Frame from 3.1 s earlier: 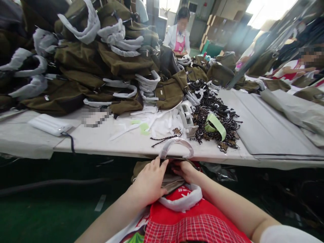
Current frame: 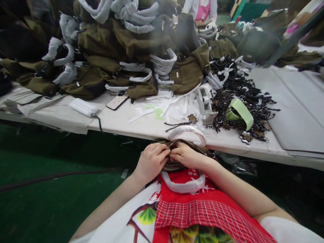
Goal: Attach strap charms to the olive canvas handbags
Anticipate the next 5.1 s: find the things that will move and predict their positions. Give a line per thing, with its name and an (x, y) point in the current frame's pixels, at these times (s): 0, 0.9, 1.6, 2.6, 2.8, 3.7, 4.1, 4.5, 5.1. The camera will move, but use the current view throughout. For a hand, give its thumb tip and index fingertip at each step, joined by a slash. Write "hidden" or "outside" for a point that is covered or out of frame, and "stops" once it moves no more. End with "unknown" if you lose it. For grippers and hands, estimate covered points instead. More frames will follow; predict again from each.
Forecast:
olive canvas handbag with white-wrapped handles: (180, 157) (181, 158) (191, 154) (191, 156) (189, 158) (190, 158) (191, 158) (188, 158) (175, 154)
left hand: (168, 157)/(170, 152) (175, 139)/(175, 143) (189, 138)/(189, 138) (187, 138)/(186, 141) (189, 139)/(189, 141) (184, 141)/(185, 145) (183, 141)/(186, 144) (178, 143)/(180, 146) (169, 139)/(170, 142)

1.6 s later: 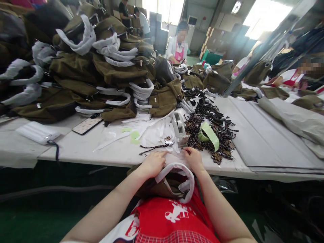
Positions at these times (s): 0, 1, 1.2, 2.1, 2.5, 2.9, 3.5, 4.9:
olive canvas handbag with white-wrapped handles: (167, 182) (166, 185) (164, 187) (163, 189) (162, 190) (160, 189) (145, 187) (141, 187)
left hand: (165, 163)/(166, 163) (162, 163)/(162, 166) (164, 165)/(165, 167) (157, 168)/(158, 173) (153, 171)/(157, 173) (149, 173)/(151, 176) (140, 169)/(141, 172) (139, 169)/(145, 168)
right hand: (183, 150)/(182, 151) (219, 149)/(219, 149) (206, 149)/(206, 149) (189, 155)/(188, 154) (184, 157)/(184, 158) (176, 160)/(177, 158) (151, 172)/(153, 180) (152, 172)/(153, 179)

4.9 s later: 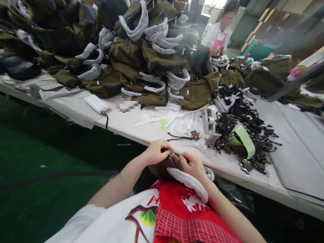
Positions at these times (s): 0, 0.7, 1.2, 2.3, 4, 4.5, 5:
leopard-print charm with braided cord: (195, 135) (195, 135) (195, 135) (188, 125) hidden hidden hidden
coiled black strap with clasps: hidden hidden hidden hidden (254, 123) (242, 116) (260, 105)
left hand: (169, 152)/(174, 152) (169, 146)/(167, 150) (188, 137)/(188, 139) (187, 118)/(186, 120) (257, 122)/(257, 119) (239, 120)/(239, 116) (250, 109)/(254, 106)
right hand: (180, 158)/(180, 165) (177, 154)/(174, 155) (183, 152)/(178, 153) (187, 153)/(184, 158) unknown

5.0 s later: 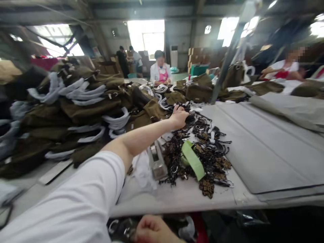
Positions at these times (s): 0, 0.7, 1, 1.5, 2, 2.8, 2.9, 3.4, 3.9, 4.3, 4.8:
coiled black strap with clasps: (188, 119) (114, 179) (107, 183) (110, 183) (104, 185) (101, 186) (100, 187) (91, 194) (83, 200) (83, 202) (84, 200)
coiled black strap with clasps: (186, 123) (109, 190) (92, 199) stops
left hand: (183, 125)/(186, 121) (104, 200)/(116, 186) (111, 210)/(115, 207) (117, 219)/(121, 216) (110, 232)/(119, 218) (111, 215)/(111, 219) (111, 217)/(111, 220) (99, 219)/(103, 221) (88, 239)/(93, 239) outside outside

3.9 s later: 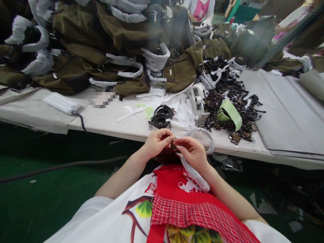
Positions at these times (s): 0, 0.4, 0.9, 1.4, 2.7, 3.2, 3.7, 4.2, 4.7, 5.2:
olive canvas handbag with white-wrapped handles: (170, 155) (171, 156) (170, 156) (172, 153) (166, 154) (167, 159) (157, 153) (162, 148) (160, 150) (158, 149)
coiled black strap with clasps: (163, 117) (162, 118) (161, 117) (161, 117) (166, 143) hidden hidden hidden hidden hidden
left hand: (176, 138)/(173, 140) (177, 143)/(176, 146) (176, 144)/(175, 148) (170, 137)/(173, 136) (148, 156)/(153, 156) (145, 166)/(148, 168) (138, 147)/(137, 145) (145, 138)/(147, 130) (165, 157)/(168, 148) (162, 157)/(166, 152)
right hand: (179, 146)/(177, 143) (180, 146)/(176, 145) (177, 146)/(174, 147) (179, 140)/(176, 141) (172, 149)/(168, 148) unknown

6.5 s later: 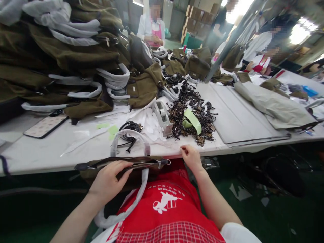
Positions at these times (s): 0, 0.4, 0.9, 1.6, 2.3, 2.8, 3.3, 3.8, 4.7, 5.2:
leopard-print charm with metal ring: (200, 140) (200, 138) (205, 133) (174, 156) (167, 160) (160, 171) (168, 174) (163, 181) (173, 173) (169, 182)
curled light green strip: (192, 121) (192, 121) (194, 118) (187, 125) stops
right hand: (182, 149)/(181, 149) (197, 140)/(201, 136) (203, 130)/(201, 131) (176, 152)/(170, 150) (176, 152)/(173, 155) (174, 164)/(166, 160) (170, 172)/(173, 173) (170, 170)/(167, 176) (176, 162)/(177, 169) (169, 169)/(170, 177)

